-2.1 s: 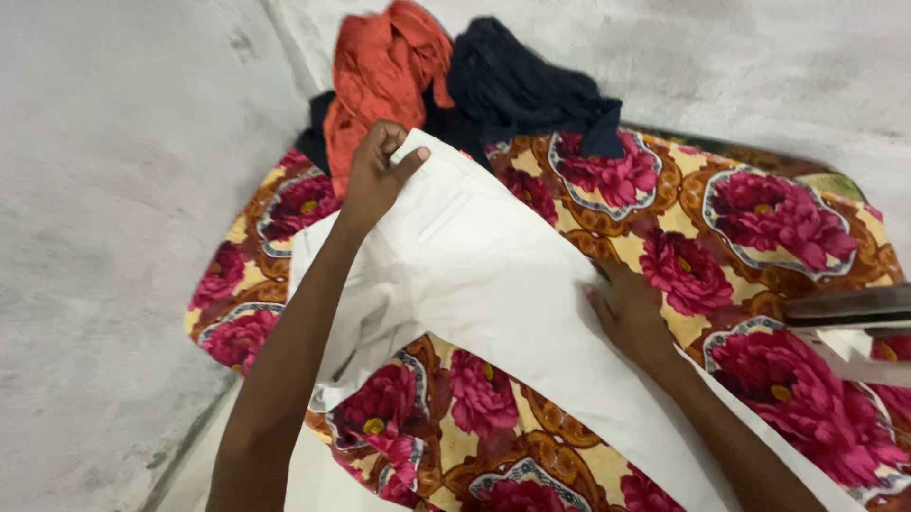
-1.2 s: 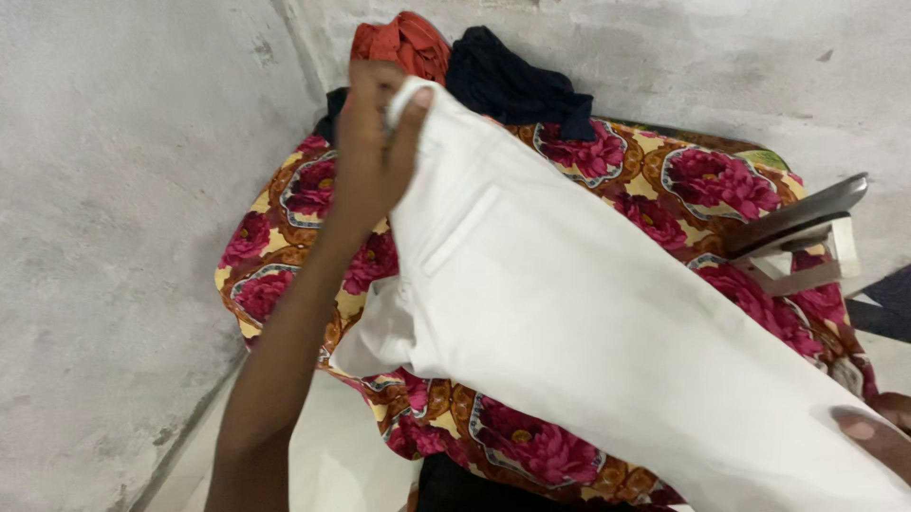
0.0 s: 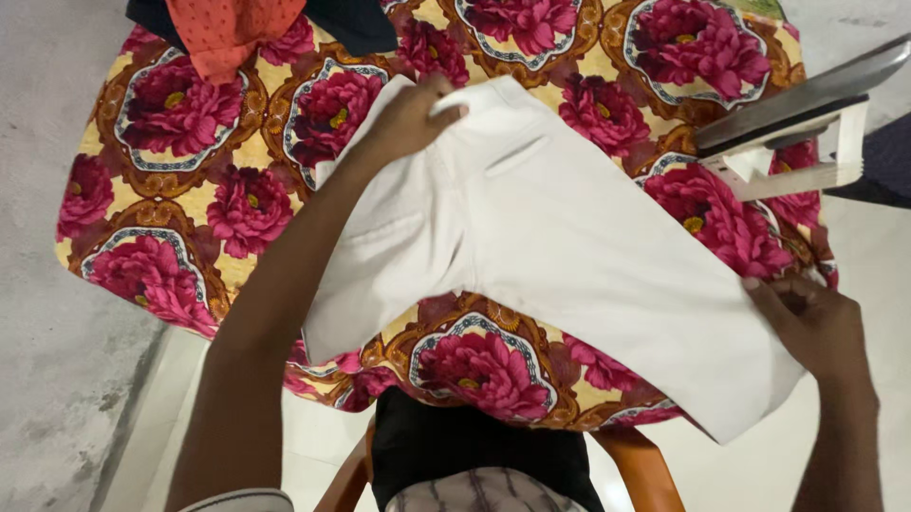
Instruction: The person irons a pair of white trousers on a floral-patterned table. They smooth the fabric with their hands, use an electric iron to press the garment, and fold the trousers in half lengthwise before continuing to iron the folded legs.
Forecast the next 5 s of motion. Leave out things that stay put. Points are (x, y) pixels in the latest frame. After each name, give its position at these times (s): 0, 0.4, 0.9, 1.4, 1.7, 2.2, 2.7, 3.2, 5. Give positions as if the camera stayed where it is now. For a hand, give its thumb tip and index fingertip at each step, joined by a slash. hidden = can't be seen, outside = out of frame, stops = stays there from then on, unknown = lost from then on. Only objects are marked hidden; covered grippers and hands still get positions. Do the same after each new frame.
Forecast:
white trousers: (534, 235) (522, 227) (509, 231) (511, 232) (510, 233) (500, 236) stops
electric clothes iron: (794, 131) (794, 131) (794, 131) (794, 131) (794, 131) (794, 131) (794, 131) (794, 131) (781, 261)
left hand: (466, 112)/(448, 105) (468, 207)/(467, 162) (455, 293)/(472, 277) (457, 289)/(468, 274) (461, 297)/(467, 287) (510, 242)/(505, 202) (518, 193)/(511, 138) (510, 178)/(509, 141) (473, 141)/(453, 101)
right hand: (750, 287)/(761, 298) (737, 324)/(754, 315) (658, 378)/(655, 352) (658, 379)/(656, 355) (668, 391)/(660, 365) (684, 344)/(688, 323) (597, 249)/(614, 201) (595, 251)/(613, 204) (775, 280)/(802, 262)

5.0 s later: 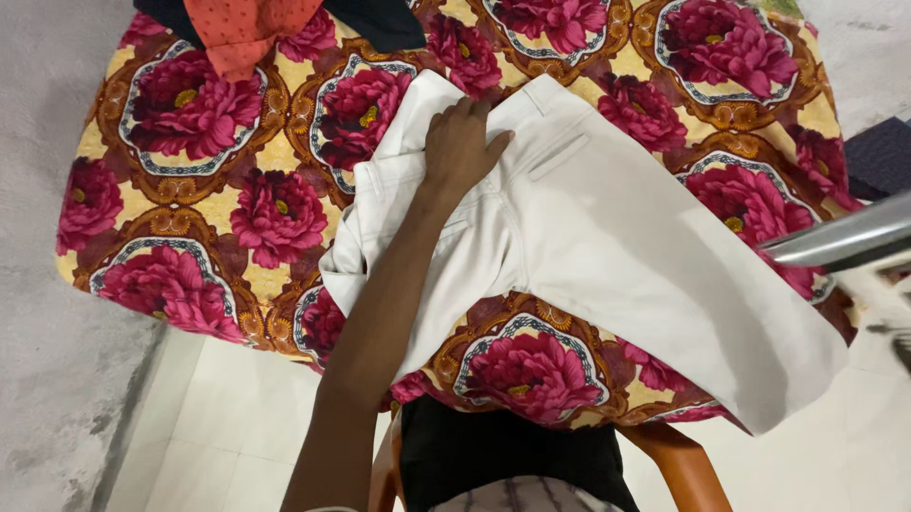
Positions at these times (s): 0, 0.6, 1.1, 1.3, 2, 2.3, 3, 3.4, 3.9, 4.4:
electric clothes iron: (861, 263) (629, 277) (619, 288) (618, 287) (619, 285) (617, 284) (625, 285) (623, 286) (618, 290) (639, 278)
left hand: (508, 137)/(488, 95) (497, 126)/(488, 107) (497, 130)/(486, 114) (495, 126)/(484, 110) (515, 294)/(515, 287) (514, 286)/(513, 274) (510, 293)/(516, 280) (505, 295)/(518, 274) (523, 298)/(523, 283) (518, 294)/(517, 282)
right hand: (836, 280)/(857, 262) (636, 270)/(654, 252) (617, 301)/(631, 269) (614, 288)/(631, 262) (606, 273)/(624, 243) (604, 271)/(626, 242) (609, 270)/(630, 239) (611, 272)/(631, 244) (615, 283)/(629, 250) (629, 251)/(659, 228)

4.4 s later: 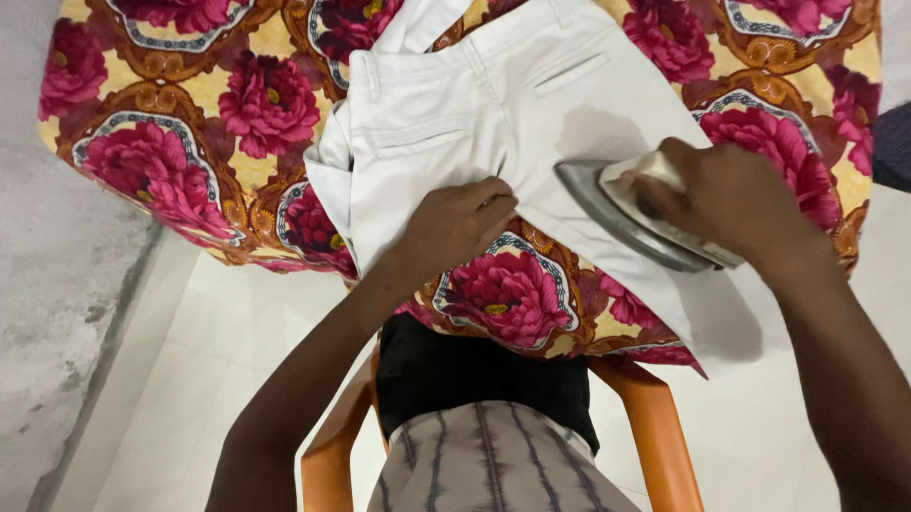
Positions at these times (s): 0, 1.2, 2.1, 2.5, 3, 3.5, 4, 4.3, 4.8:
electric clothes iron: (641, 213) (746, 266) (586, 160) (591, 128) (608, 130) (595, 181) (616, 235) (621, 237) (647, 216)
left hand: (510, 221)/(510, 208) (519, 22)/(505, 17) (508, 16)/(489, 22) (508, 18)/(489, 24) (522, 30)/(507, 8) (529, 72)/(542, 31) (526, 68)/(539, 31) (526, 67)/(539, 31) (552, 116)/(562, 56)
right hand: (634, 189)/(671, 169) (775, 249)/(781, 218) (595, 133)/(629, 112) (600, 93)/(637, 84) (620, 87)/(659, 81) (603, 150)/(634, 134) (616, 229)/(632, 193) (621, 248)/(620, 201) (657, 201)/(674, 177)

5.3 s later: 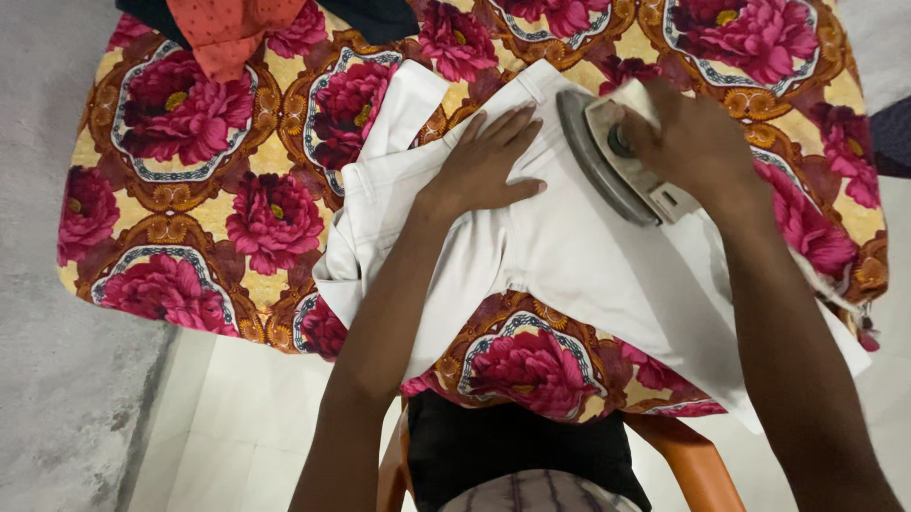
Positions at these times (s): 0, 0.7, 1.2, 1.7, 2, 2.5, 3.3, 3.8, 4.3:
electric clothes iron: (623, 154) (646, 168) (618, 141) (654, 166) (679, 191) (723, 228) (637, 248) (662, 304) (681, 300)
left hand: (540, 189)/(535, 121) (547, 188)/(532, 114) (545, 189)/(531, 116) (547, 192)/(527, 117) (550, 189)/(529, 114) (552, 180)/(531, 107) (537, 160)/(516, 108) stops
right hand: (626, 119)/(650, 89) (648, 132)/(683, 112) (623, 103)/(653, 82) (655, 127)/(691, 80) (686, 150)/(722, 125) (734, 191)/(770, 163) (636, 233)/(642, 205) (677, 320)/(664, 272) (690, 299)/(695, 254)

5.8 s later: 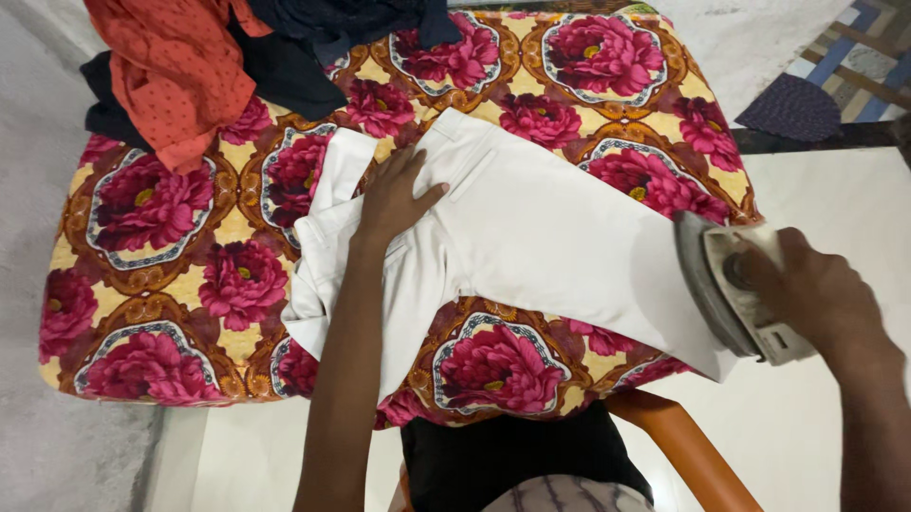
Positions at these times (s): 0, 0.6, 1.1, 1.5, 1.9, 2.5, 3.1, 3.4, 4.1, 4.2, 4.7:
white trousers: (498, 249) (498, 249) (498, 249) (498, 249) (498, 249) (498, 249) (498, 249) (498, 249) (490, 247) (495, 247) (529, 236)
electric clothes iron: (740, 287) (782, 140) (706, 36) (702, 49) (709, 72) (691, 79) (691, 89) stops
left hand: (445, 188)/(421, 150) (446, 186)/(423, 149) (448, 195)/(427, 157) (448, 197)/(428, 157) (447, 194)/(426, 155) (443, 192)/(422, 156) (390, 234)/(362, 196) (365, 250)/(333, 215) (329, 226)/(313, 209) (332, 211)/(320, 197) (404, 121)/(402, 115)
right hand: (744, 259)/(786, 258) (820, 128)/(831, 133) (732, 35)/(729, 46) (722, 75)/(725, 71) (715, 110)/(723, 98) (702, 117)/(715, 97) (703, 124)/(723, 101) (708, 128)/(750, 112) (500, 333)/(492, 308) (464, 340)/(458, 309) (436, 333)/(445, 277)

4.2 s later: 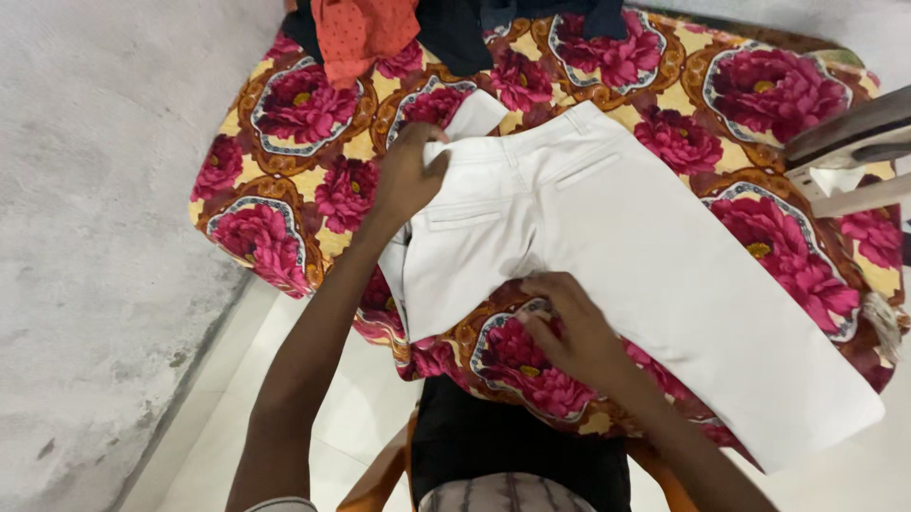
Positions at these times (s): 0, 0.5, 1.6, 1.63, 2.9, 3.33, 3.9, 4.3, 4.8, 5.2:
white trousers: (587, 242) (631, 242) (655, 250) (655, 250) (667, 277) (675, 279) (640, 251) (632, 267) (630, 255) (624, 251)
left hand: (445, 154)/(439, 137) (544, 88)/(544, 83) (473, 263)/(474, 227) (476, 257)/(475, 224) (618, 151)/(594, 117) (621, 143)/(603, 131) (533, 94)/(512, 104) (522, 133)/(504, 141) (503, 128)/(499, 139) (494, 124)/(497, 134)
right hand: (524, 315)/(530, 284) (501, 297)/(529, 249) (562, 243)/(562, 227) (570, 241)/(567, 225) (798, 414)/(719, 389) (791, 443)/(806, 445) (818, 400)/(854, 362) (803, 401)/(846, 363) (594, 326)/(613, 281) (541, 310)/(536, 278)

